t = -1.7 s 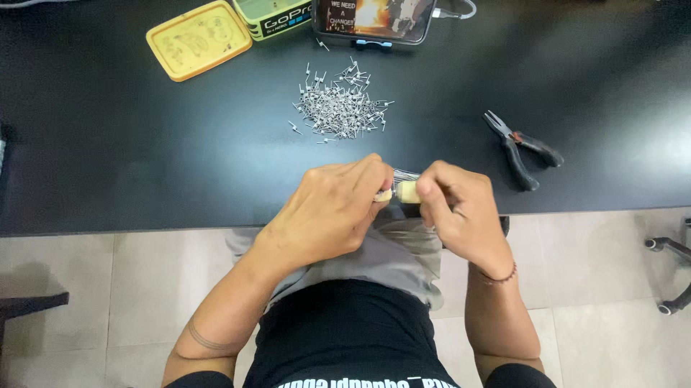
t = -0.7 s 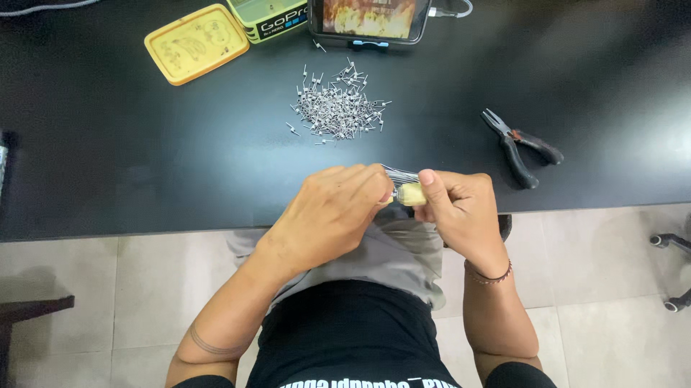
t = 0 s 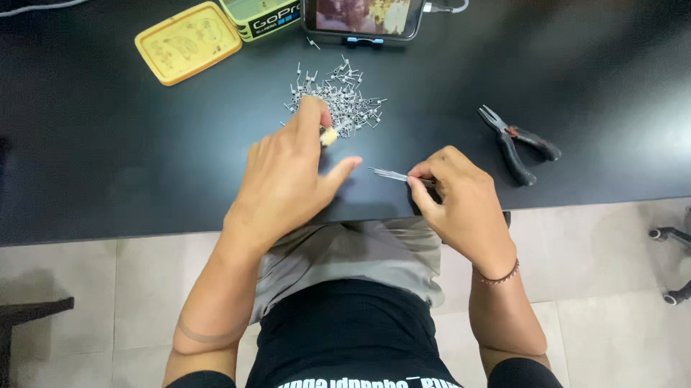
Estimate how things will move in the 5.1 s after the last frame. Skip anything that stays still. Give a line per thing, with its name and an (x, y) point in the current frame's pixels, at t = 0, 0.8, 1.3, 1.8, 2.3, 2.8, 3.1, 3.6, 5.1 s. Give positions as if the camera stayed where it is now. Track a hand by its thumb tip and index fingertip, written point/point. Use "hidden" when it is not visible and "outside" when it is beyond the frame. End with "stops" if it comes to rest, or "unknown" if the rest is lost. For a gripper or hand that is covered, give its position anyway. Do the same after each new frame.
black-handled mandrel tool with yellow tape and metal rod: (327, 137) (369, 245) (371, 231) (363, 206) (368, 205) (374, 204) (377, 205) (373, 202) (328, 166)
wooden winding tool wrapped in yellow tape: (424, 208) (450, 230) (450, 228) (420, 193) (399, 199) (402, 200) (405, 203) (401, 197) (442, 184)
short silver wire piece: hidden (385, 244) (382, 236) (382, 211) (383, 212) (383, 212) (388, 205) (383, 201) hidden
left hand: (355, 163)/(321, 132) (372, 251)/(371, 240) (374, 237)/(384, 221) (367, 220)/(375, 202) (374, 214)/(377, 202) (370, 209)/(386, 193) (375, 212)/(400, 188) (369, 207)/(399, 179) (336, 174)/(327, 160)
right hand: (415, 180)/(412, 183) (410, 214)/(396, 227) (414, 210)/(396, 223) (424, 205)/(435, 187) (405, 207)/(406, 191) (400, 211)/(412, 186) (415, 179)/(417, 218) (415, 172)/(408, 210) (421, 173)/(420, 175)

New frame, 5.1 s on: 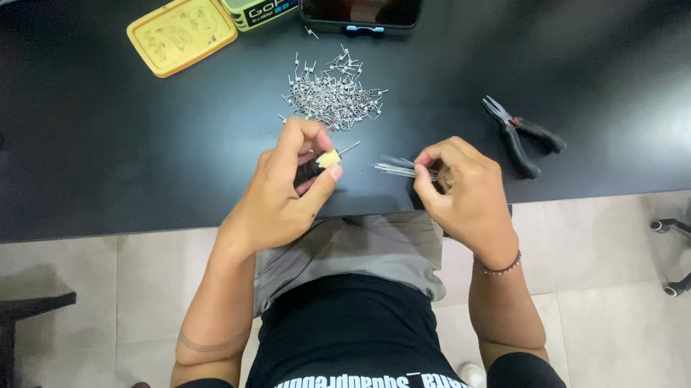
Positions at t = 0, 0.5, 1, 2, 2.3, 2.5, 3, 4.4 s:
black-handled mandrel tool with yellow tape and metal rod: (327, 160) (361, 225) (372, 237) (362, 198) (368, 198) (370, 199) (371, 197) (378, 188)
wooden winding tool wrapped in yellow tape: (445, 178) (457, 217) (450, 230) (419, 189) (400, 193) (401, 193) (401, 192) (405, 185)
short silver wire piece: hidden (395, 214) (383, 240) (381, 203) (386, 207) (384, 220) (382, 204) (387, 182)
left hand: (336, 168)/(326, 153) (362, 230)/(366, 218) (374, 239)/(375, 231) (370, 210)/(374, 192) (374, 207)/(379, 194) (375, 209)/(377, 196) (373, 203)/(382, 186) (366, 180)/(365, 193)
right hand: (422, 167)/(422, 168) (410, 202)/(404, 204) (398, 220)/(395, 225) (420, 203)/(425, 180) (409, 198)/(408, 187) (401, 201)/(406, 179) (402, 206)/(412, 188) (418, 161)/(423, 213)

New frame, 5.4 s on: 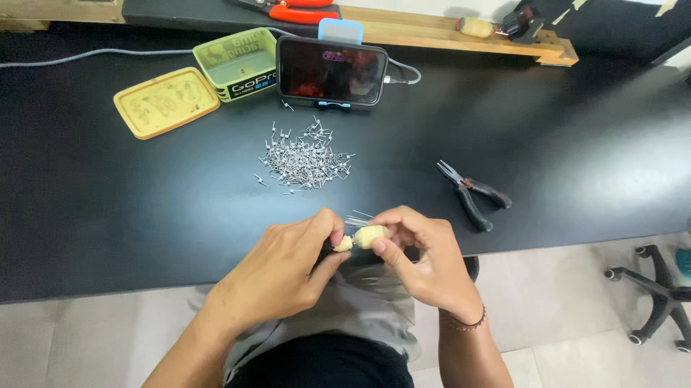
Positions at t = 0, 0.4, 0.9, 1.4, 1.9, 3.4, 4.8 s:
black-handled mandrel tool with yellow tape and metal rod: (343, 244) (352, 248) (302, 189) (303, 207) (337, 276) (336, 269) (351, 251)
wooden winding tool wrapped in yellow tape: (371, 236) (374, 243) (416, 219) (414, 237) (431, 262) (417, 270) (378, 246)
short silver wire piece: hidden hidden hidden hidden (364, 258) (349, 272) (363, 246)
left hand: (344, 255)/(332, 246) (324, 243)/(334, 259) (334, 222)/(291, 188) (327, 222)/(299, 200) (342, 285)/(342, 271) (339, 279)/(350, 264) (351, 261)/(351, 244)
right hand: (372, 240)/(370, 234) (380, 223)/(397, 265) (407, 216)/(393, 206) (388, 223)/(386, 229) (392, 245)/(376, 246) (381, 252)/(363, 260) (385, 224)/(412, 258)

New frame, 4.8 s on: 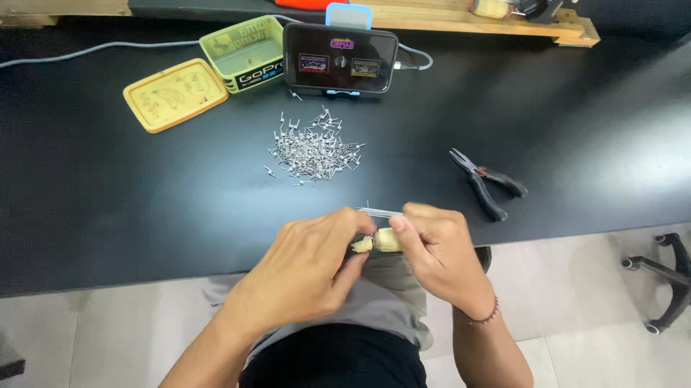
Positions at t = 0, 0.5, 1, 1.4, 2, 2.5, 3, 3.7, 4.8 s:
black-handled mandrel tool with yellow tape and metal rod: (362, 245) (359, 239) (350, 234) (351, 235) (348, 234) (353, 236) (349, 230) (349, 230) (349, 222)
wooden winding tool wrapped in yellow tape: (389, 239) (388, 236) (381, 228) (379, 232) (379, 230) (379, 232) (379, 223) (379, 225) (404, 207)
short silver wire piece: (374, 239) (372, 237) (363, 236) (360, 223) (360, 234) (362, 243) (362, 226) (362, 229) hidden
left hand: (361, 255)/(362, 237) (361, 247)/(364, 233) (357, 247)/(361, 193) (360, 251)/(358, 190) (352, 248)/(378, 222) (346, 238)/(362, 229) (358, 248)/(346, 216) (354, 243)/(369, 217) (355, 238)/(346, 211)
right hand: (396, 217)/(424, 251) (398, 213)/(414, 251) (385, 235)/(389, 221) (386, 223)/(392, 234) (378, 242)/(386, 226) (390, 225)/(389, 218) (384, 225)/(384, 224) (383, 239)/(390, 222) (414, 210)/(402, 189)

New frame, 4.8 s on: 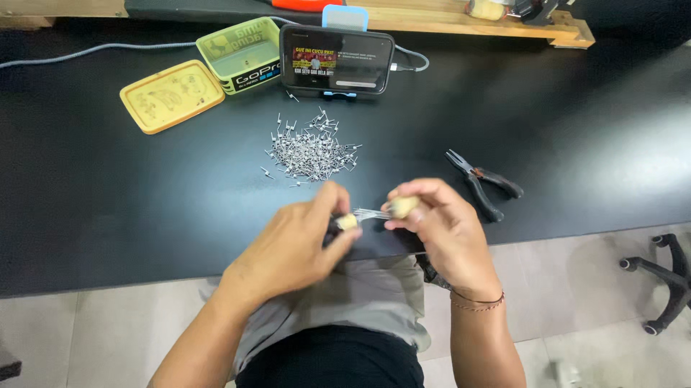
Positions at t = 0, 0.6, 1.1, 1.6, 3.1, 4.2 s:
black-handled mandrel tool with yellow tape and metal rod: (347, 222) (304, 200) (344, 274) (353, 278) (361, 249) (354, 242)
wooden winding tool wrapped in yellow tape: (402, 207) (420, 232) (439, 257) (433, 267) (386, 244) (376, 236)
short silver wire piece: hidden hidden (370, 271) (364, 280) (371, 244) (363, 244)
left hand: (352, 238)/(344, 211) (326, 219)/(301, 192) (349, 280)/(348, 268) (354, 284)/(355, 274) (359, 257)/(386, 226) (353, 249)/(369, 228)
right hand: (411, 209)/(399, 189) (399, 218)/(396, 219) (397, 243)/(381, 253) (392, 247)/(374, 263) (397, 218)/(423, 254) (385, 227)/(376, 213)

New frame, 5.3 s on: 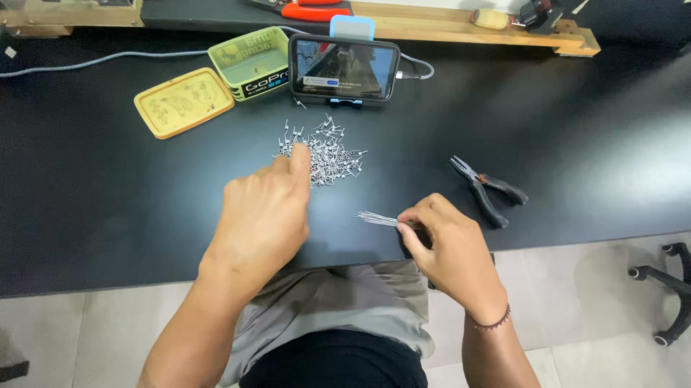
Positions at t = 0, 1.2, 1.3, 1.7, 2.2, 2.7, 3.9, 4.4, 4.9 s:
black-handled mandrel tool with yellow tape and metal rod: hidden (364, 282) (362, 273) (349, 246) (357, 245) (369, 252) (358, 237) (355, 237) (292, 178)
wooden winding tool wrapped in yellow tape: hidden (440, 267) (442, 266) (411, 243) (388, 239) (394, 248) (385, 233) (384, 231) hidden
short silver wire piece: hidden (376, 281) (374, 273) (370, 253) (372, 249) (380, 249) (368, 244) (367, 234) hidden
left hand: (284, 199)/(295, 175) (366, 289)/(365, 277) (365, 280)/(371, 266) (354, 256)/(360, 245) (364, 254)/(367, 242) (368, 260)/(387, 239) (360, 246)/(369, 233) (360, 251)/(353, 230) (298, 189)/(285, 164)
right hand: (401, 227)/(401, 226) (401, 247)/(384, 267) (404, 247)/(384, 261) (417, 252)/(396, 246) (399, 247)/(395, 229) (401, 223)/(422, 260) (388, 244)/(397, 231) (386, 236)/(385, 222) (407, 176)/(382, 148)

